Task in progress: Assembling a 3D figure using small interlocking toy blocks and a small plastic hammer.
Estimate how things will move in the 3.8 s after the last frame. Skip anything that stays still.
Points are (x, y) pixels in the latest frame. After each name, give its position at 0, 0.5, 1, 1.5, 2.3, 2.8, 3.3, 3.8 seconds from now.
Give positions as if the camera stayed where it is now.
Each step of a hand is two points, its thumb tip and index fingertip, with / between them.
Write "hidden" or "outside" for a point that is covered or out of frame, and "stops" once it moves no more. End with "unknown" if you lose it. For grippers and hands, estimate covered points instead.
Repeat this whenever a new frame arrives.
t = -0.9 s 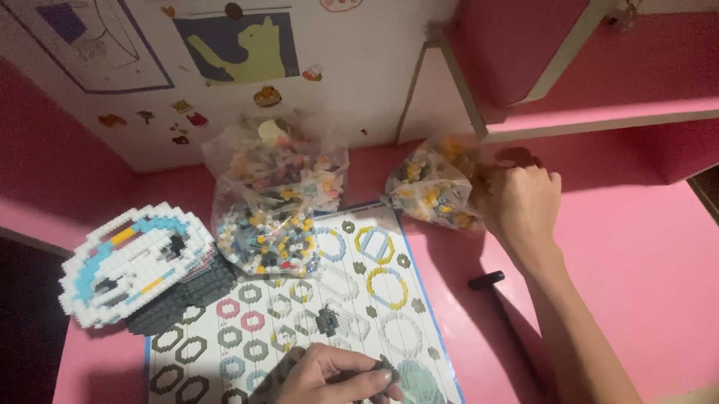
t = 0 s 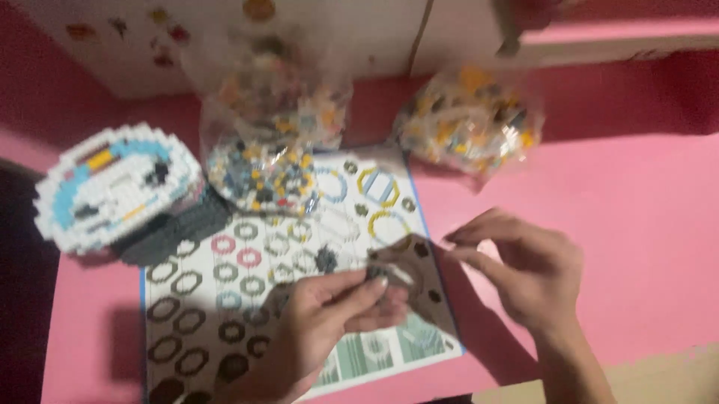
dark grey block assembly: (379, 275) (351, 303) (371, 299) (376, 304) (372, 304) (366, 292) (373, 308) (373, 323)
small grey toy block: hidden hidden (420, 331) outside (417, 364) (387, 331) (428, 337) hidden
left hand: (382, 290)/(398, 293) (347, 303)/(368, 313) (367, 306)/(371, 307) (354, 298)/(376, 312) (361, 309)/(360, 310) (359, 301)/(359, 313) (354, 301)/(376, 302) (353, 286)/(375, 291)
right hand: (448, 256)/(461, 237) (399, 354)/(402, 342) (404, 335)/(415, 318) (466, 373)/(445, 403) unknown

